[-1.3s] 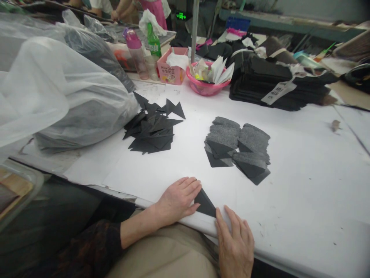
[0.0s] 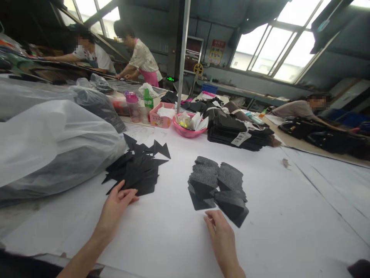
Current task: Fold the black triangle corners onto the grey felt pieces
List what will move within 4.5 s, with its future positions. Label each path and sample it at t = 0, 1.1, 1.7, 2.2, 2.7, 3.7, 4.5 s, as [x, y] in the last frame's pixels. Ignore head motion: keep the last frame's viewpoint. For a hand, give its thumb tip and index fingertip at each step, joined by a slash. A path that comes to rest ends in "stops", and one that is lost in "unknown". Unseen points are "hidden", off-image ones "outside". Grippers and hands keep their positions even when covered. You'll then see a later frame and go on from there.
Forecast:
black triangular fabric piece: [202, 190] [204, 189] [210, 180] [201, 233] [186, 251] [180, 259] [179, 260]
left hand: [137, 191]/[125, 181] [155, 211]/[160, 202] [199, 201]/[205, 195] [185, 203]/[190, 203] [177, 245]/[176, 248] [178, 238]/[180, 233] [177, 238]/[176, 240]
right hand: [207, 217]/[205, 216] [211, 186]/[209, 187] [218, 181]/[215, 184] [214, 239]/[208, 234] [192, 266]/[189, 263] [185, 249]/[185, 241] [186, 255]/[183, 241]

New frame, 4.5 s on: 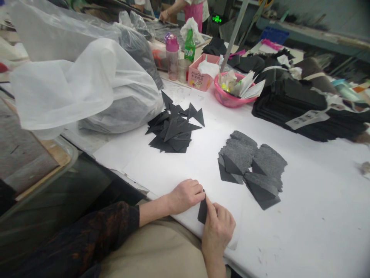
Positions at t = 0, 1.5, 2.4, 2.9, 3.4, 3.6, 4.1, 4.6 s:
left hand: [202, 195]/[201, 196] [201, 192]/[204, 187] [200, 194]/[205, 190] [198, 197]/[206, 194] [202, 201]/[208, 197] [203, 203]/[210, 199] [205, 205]/[211, 202] [203, 209]/[211, 205]
right hand: [209, 209]/[207, 198] [210, 205]/[207, 196] [211, 211]/[209, 201] [211, 213]/[209, 201] [212, 213]/[210, 202] [213, 216]/[211, 209] [213, 222]/[211, 211] [219, 230]/[216, 218]

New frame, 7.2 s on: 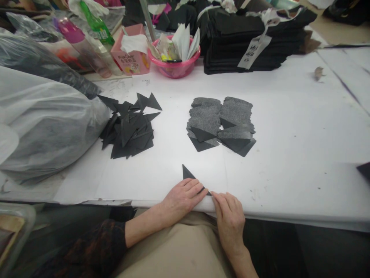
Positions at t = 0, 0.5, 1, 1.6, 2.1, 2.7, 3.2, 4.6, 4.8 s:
black triangular fabric piece: [192, 178] [191, 177] [191, 177] [192, 180] [193, 184] [186, 185] [125, 126] stops
black triangular fabric piece: [202, 135] [202, 135] [202, 135] [202, 135] [202, 135] [202, 135] [202, 135] [206, 130] [200, 156]
left hand: [200, 196]/[207, 191] [201, 197]/[208, 191] [200, 200]/[208, 193] [192, 191]/[199, 184] [187, 187]/[186, 169] [181, 182]/[176, 162] [134, 148]/[137, 148] [159, 165]/[162, 162] [159, 165]/[163, 164]
right hand: [216, 201]/[212, 195] [217, 201]/[211, 195] [220, 208]/[212, 196] [210, 200]/[205, 188] [213, 203]/[213, 194] [191, 186]/[194, 190] [210, 146]/[209, 146] [204, 135]/[208, 134] [198, 158]/[199, 155]

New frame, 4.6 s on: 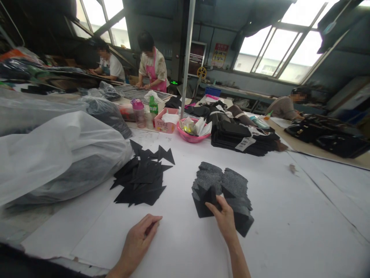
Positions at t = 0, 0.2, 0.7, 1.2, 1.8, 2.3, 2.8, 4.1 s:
black triangular fabric piece: [210, 198] [204, 226] [192, 262] [188, 265] stops
left hand: [159, 224]/[161, 222] [159, 225]/[162, 225] [184, 245]/[183, 249] [183, 244]/[188, 238] [182, 246]/[185, 243] [182, 247]/[185, 243] [181, 248]/[185, 237] [181, 254]/[188, 245]
right hand: [208, 202]/[211, 202] [202, 228]/[202, 224] [196, 262]/[197, 251] [195, 264]/[193, 249] [198, 268]/[191, 250] [198, 268]/[190, 249] [198, 267]/[190, 249] [199, 272]/[194, 256]

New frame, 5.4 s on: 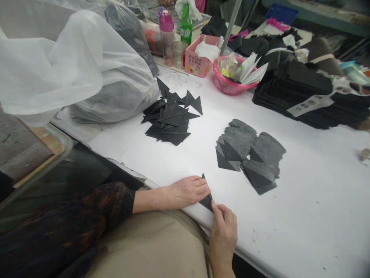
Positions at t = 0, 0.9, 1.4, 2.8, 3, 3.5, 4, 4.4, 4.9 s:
black triangular fabric piece: [206, 197] [208, 197] [207, 192] stops
left hand: [205, 195]/[210, 192] [208, 204]/[212, 200] [211, 208]/[215, 204] [212, 214]/[215, 211] [212, 214]/[215, 210] [211, 214]/[216, 211] stops
right hand: [215, 214]/[213, 202] [218, 219]/[217, 212] [219, 220]/[217, 212] [219, 222]/[219, 216] [219, 222]/[219, 216] [220, 224]/[222, 218] [220, 224]/[220, 218] [219, 224]/[221, 220] [221, 225]/[224, 218]

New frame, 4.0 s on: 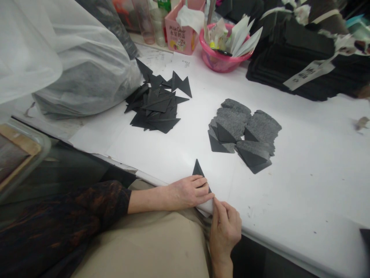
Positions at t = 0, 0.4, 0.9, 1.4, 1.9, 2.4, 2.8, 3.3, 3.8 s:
black triangular fabric piece: [200, 173] [200, 173] [200, 175] [202, 181] [200, 179] [195, 178] [158, 103] stops
left hand: [205, 197]/[213, 194] [205, 199]/[212, 195] [204, 198]/[213, 194] [197, 184]/[204, 173] [194, 184]/[200, 159] [192, 175]/[193, 173] [159, 121]/[154, 110] [174, 144]/[180, 142] [174, 145]/[179, 142]
right hand: [215, 205]/[216, 199] [215, 205]/[217, 201] [216, 205]/[219, 199] [209, 204]/[211, 192] [208, 193]/[216, 186] [200, 179]/[201, 184] [227, 143]/[227, 141] [225, 136]/[230, 132] [234, 136]/[232, 131]

